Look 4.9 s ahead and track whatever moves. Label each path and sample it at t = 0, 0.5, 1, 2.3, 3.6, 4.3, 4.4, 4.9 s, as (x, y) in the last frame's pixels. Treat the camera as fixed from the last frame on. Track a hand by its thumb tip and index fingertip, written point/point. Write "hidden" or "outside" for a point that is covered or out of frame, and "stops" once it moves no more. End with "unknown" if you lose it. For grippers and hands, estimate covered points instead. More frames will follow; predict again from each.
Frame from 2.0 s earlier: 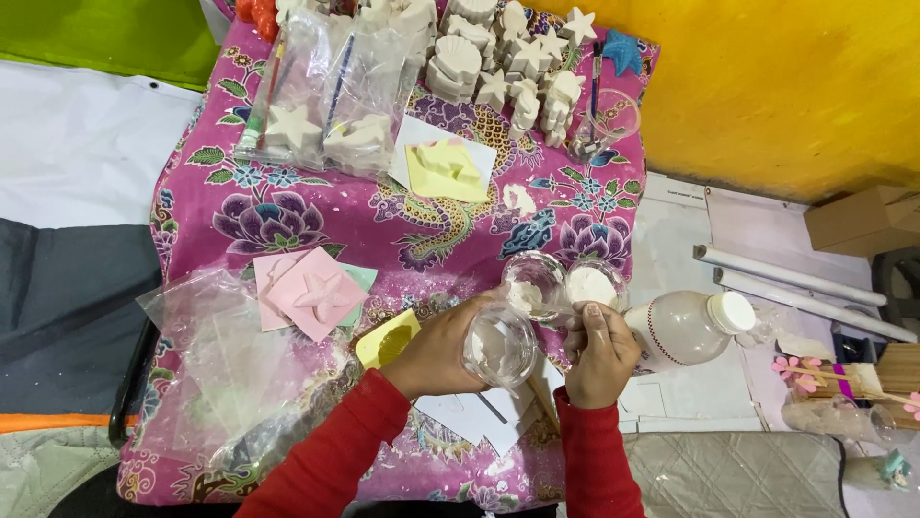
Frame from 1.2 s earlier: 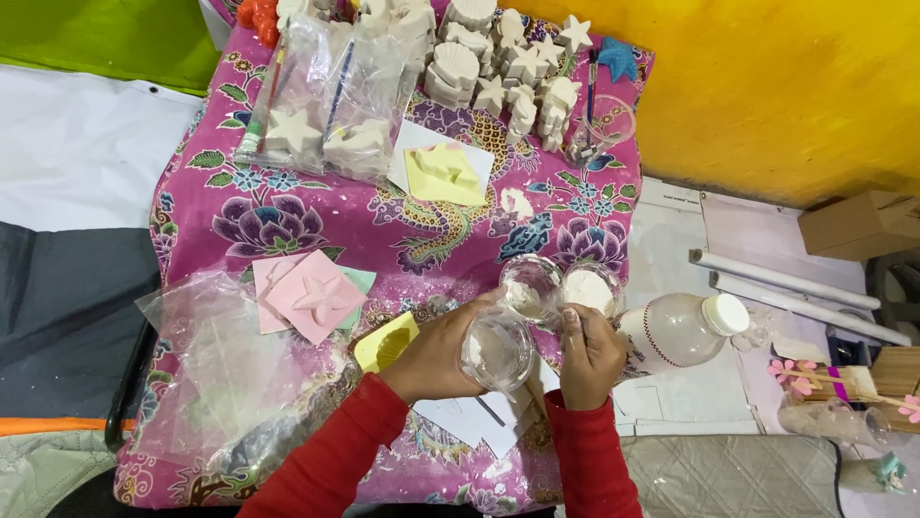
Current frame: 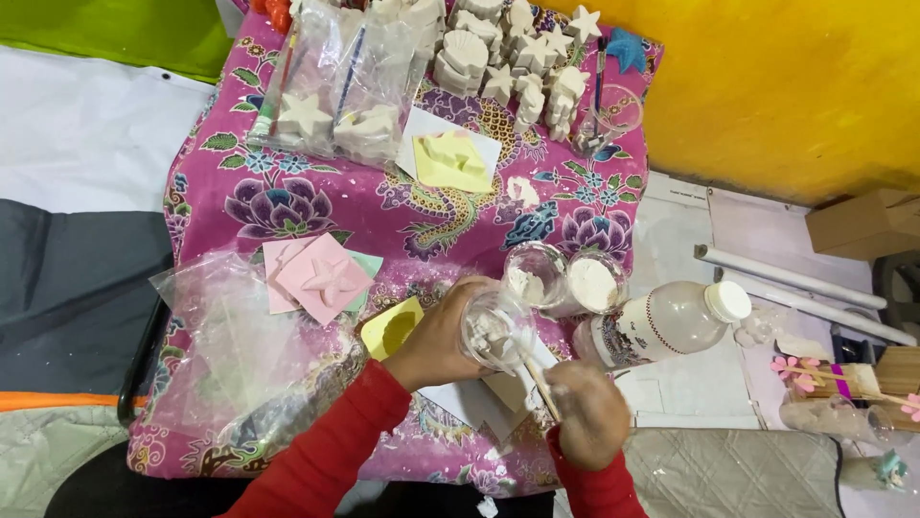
clear plastic mixing cup: (496, 329) (453, 310) (365, 337) (445, 306) stops
small plastic spoon: (526, 364) (457, 344) (375, 371) hidden hidden hidden hidden hidden
clear plastic water bottle with label: (658, 324) (658, 324) (658, 324) (658, 324) (689, 356) (692, 378) (694, 374) (605, 343)
white bottle cap: (729, 301) (729, 301) (729, 301) (729, 301) (750, 317) (769, 336) (773, 326) (501, 310)
left hand: (498, 370)/(495, 286) (467, 359)/(451, 269) (398, 377)/(358, 290) (443, 395)/(383, 339) (769, 350)/(741, 291) (767, 359)/(764, 306) (775, 350)/(754, 296) (502, 341)/(494, 282)
right hand: (555, 385)/(547, 382) (560, 294)/(562, 280) (415, 330)/(419, 309) (649, 422)/(673, 419) (627, 354)/(721, 343) (625, 381)/(723, 353) (623, 382)/(721, 353) (593, 400)/(637, 307)

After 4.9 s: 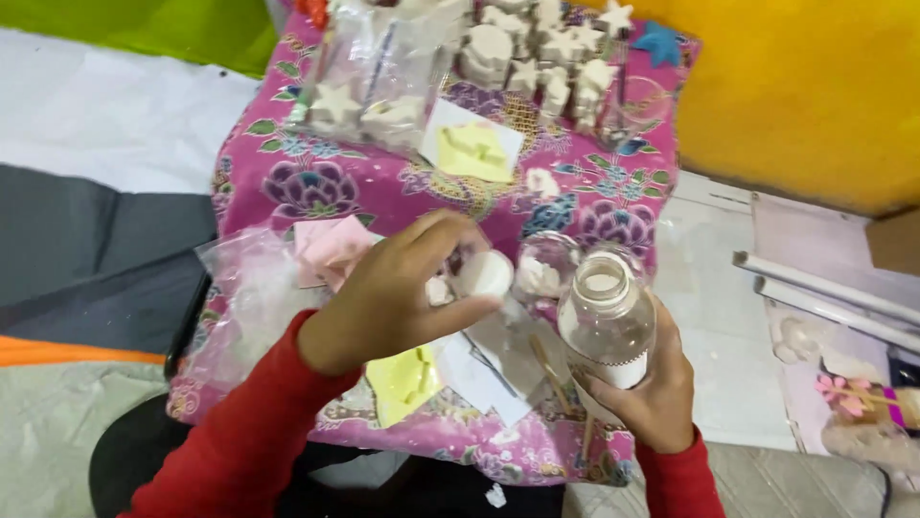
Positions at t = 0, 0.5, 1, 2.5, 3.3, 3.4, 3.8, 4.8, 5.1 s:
clear plastic water bottle with label: (607, 328) (561, 340) (562, 352) (572, 345) (570, 344) (569, 343) (568, 343) (567, 353) (525, 394)
white bottle cap: (487, 276) (438, 340) (436, 359) (441, 361) (438, 361) (438, 361) (438, 361) (422, 326) (451, 344)
left hand: (487, 306)/(481, 249) (441, 361)/(432, 319) (438, 373)/(439, 334) (441, 371)/(444, 336) (438, 371)/(441, 335) (439, 371)/(440, 337) (438, 371)/(440, 336) (428, 351)/(417, 305) (450, 380)/(447, 331)
right hand: (591, 384)/(641, 292) (553, 396)/(581, 295) (579, 415)/(587, 307) (590, 405)/(595, 302) (590, 404)/(595, 302) (589, 403)/(593, 301) (588, 402)/(592, 302) (538, 407)/(594, 309) (512, 441)/(558, 348)

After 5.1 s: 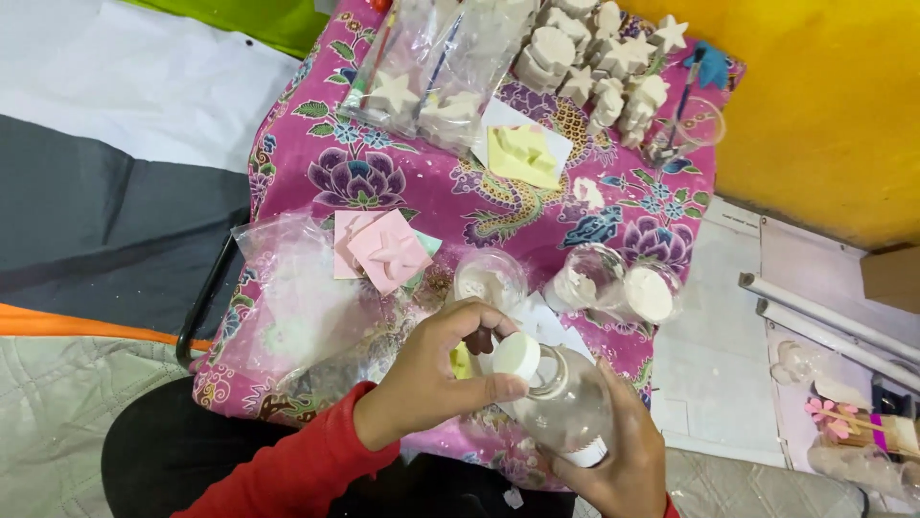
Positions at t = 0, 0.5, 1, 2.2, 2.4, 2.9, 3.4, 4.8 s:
clear plastic mixing cup: (489, 281) (489, 281) (489, 281) (489, 281) (489, 281) (489, 281) (489, 281) (495, 302)
clear plastic water bottle with label: (562, 409) (566, 439) (568, 443) (573, 450) (588, 460) outside (734, 367) (711, 343)
white bottle cap: (516, 357) (550, 428) (571, 429) (593, 450) (614, 462) outside (819, 358) (800, 327)
left hand: (519, 393)/(513, 344) (546, 455)/(533, 402) (564, 451)/(538, 405) (609, 451)/(552, 415) (622, 460)/(572, 425) outside (511, 379)/(477, 299) (513, 341)/(491, 264)
right hand: (544, 453)/(601, 367) (559, 494)/(608, 403) (554, 493)/(610, 399) (555, 491)/(621, 415) (568, 503)/(628, 414) outside/(686, 447) (682, 364)/(797, 373) (513, 361)/(553, 312)

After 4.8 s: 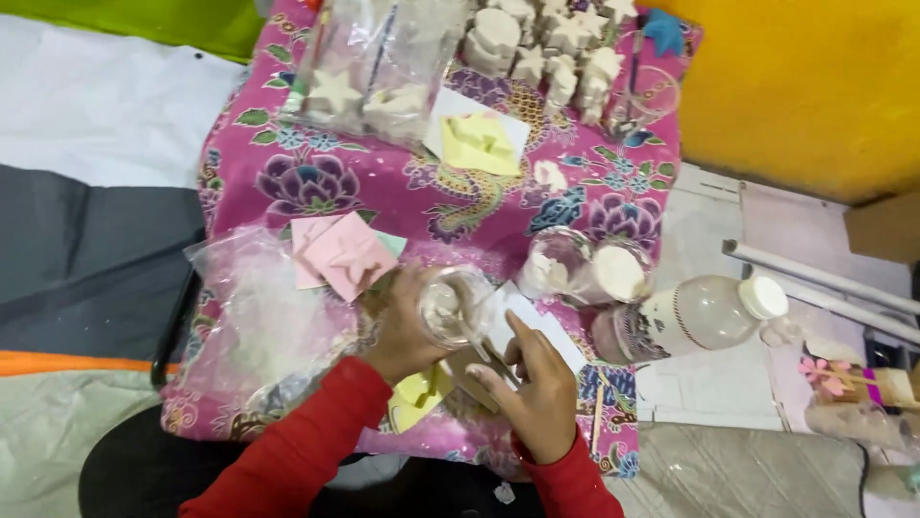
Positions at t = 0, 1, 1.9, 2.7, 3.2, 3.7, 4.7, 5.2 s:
clear plastic mixing cup: (454, 305) (453, 312) (459, 321) (460, 324) (461, 328) (462, 329) (455, 321) (457, 324)
small plastic spoon: (476, 342) (449, 325) (473, 327) (461, 318) (465, 325) (467, 324) (457, 330) (453, 322)
left hand: (478, 343)/(444, 267) (476, 334)/(463, 280) (486, 346)/(459, 282) (483, 351)/(461, 290) (483, 351)/(466, 293) (485, 349)/(467, 295) (478, 344)/(454, 288) (478, 348)/(457, 291)
right hand: (472, 368)/(508, 312) (462, 345)/(441, 326) (484, 322)/(482, 316) (468, 339)/(462, 339) (471, 336)/(469, 340) (479, 325)/(480, 328) (475, 342)/(481, 351) (468, 345)/(475, 354)

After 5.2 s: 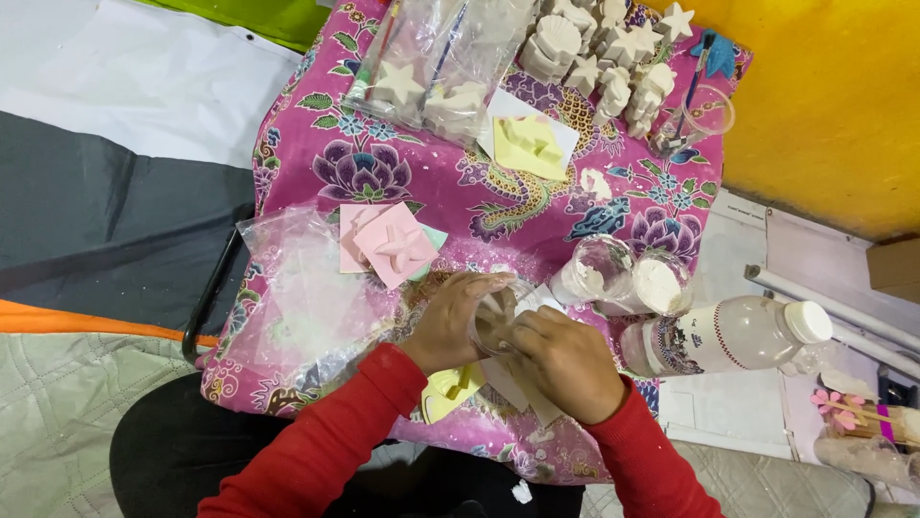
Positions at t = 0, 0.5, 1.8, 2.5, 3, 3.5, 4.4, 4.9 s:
clear plastic mixing cup: (500, 318) (496, 316) (507, 274) (502, 284) stops
small plastic spoon: (499, 315) (504, 321) (508, 278) (511, 311) (506, 316) (507, 317) (519, 321) (510, 321)
left hand: (517, 344)/(505, 286) (518, 337)/(495, 292) (514, 315)/(496, 263) (510, 337)/(506, 254) (507, 322)/(487, 275) (512, 325)/(492, 272) (509, 324)/(491, 239) (498, 316)/(488, 250)
right hand: (512, 340)/(519, 349) (515, 328)/(509, 331) (523, 283)/(524, 284) (506, 336)/(526, 287) (612, 290)/(621, 281) (660, 288)/(652, 289) (529, 342)/(533, 325) (609, 290)/(635, 266)

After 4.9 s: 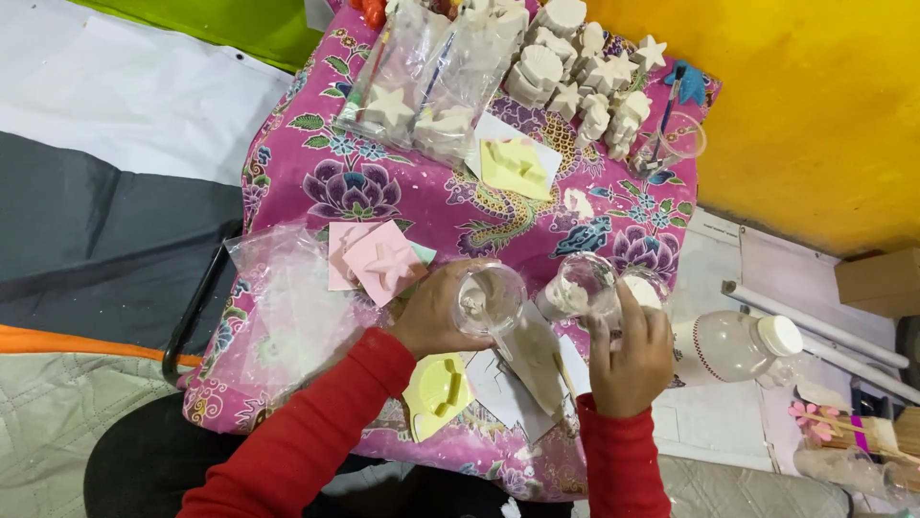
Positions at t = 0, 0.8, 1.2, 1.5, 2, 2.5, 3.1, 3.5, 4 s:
clear plastic mixing cup: (487, 299) (495, 305) (497, 308) (496, 305) (498, 304) (501, 311) stops
small plastic spoon: (499, 340) (494, 317) (503, 304) (509, 322) (503, 311) (501, 317) stops
left hand: (488, 334)/(477, 269) (495, 335)/(485, 274) (497, 341)/(490, 277) (503, 341)/(489, 274) (495, 336)/(488, 272) (502, 346)/(496, 279) (498, 349)/(497, 286) stops
right hand: (595, 309)/(619, 285) (495, 328)/(492, 324) (513, 317)/(511, 319) (525, 314)/(515, 318) (515, 308)/(515, 315) (503, 325)/(504, 332) (507, 339)/(507, 343) (503, 333)/(507, 339) (513, 328)/(515, 340)

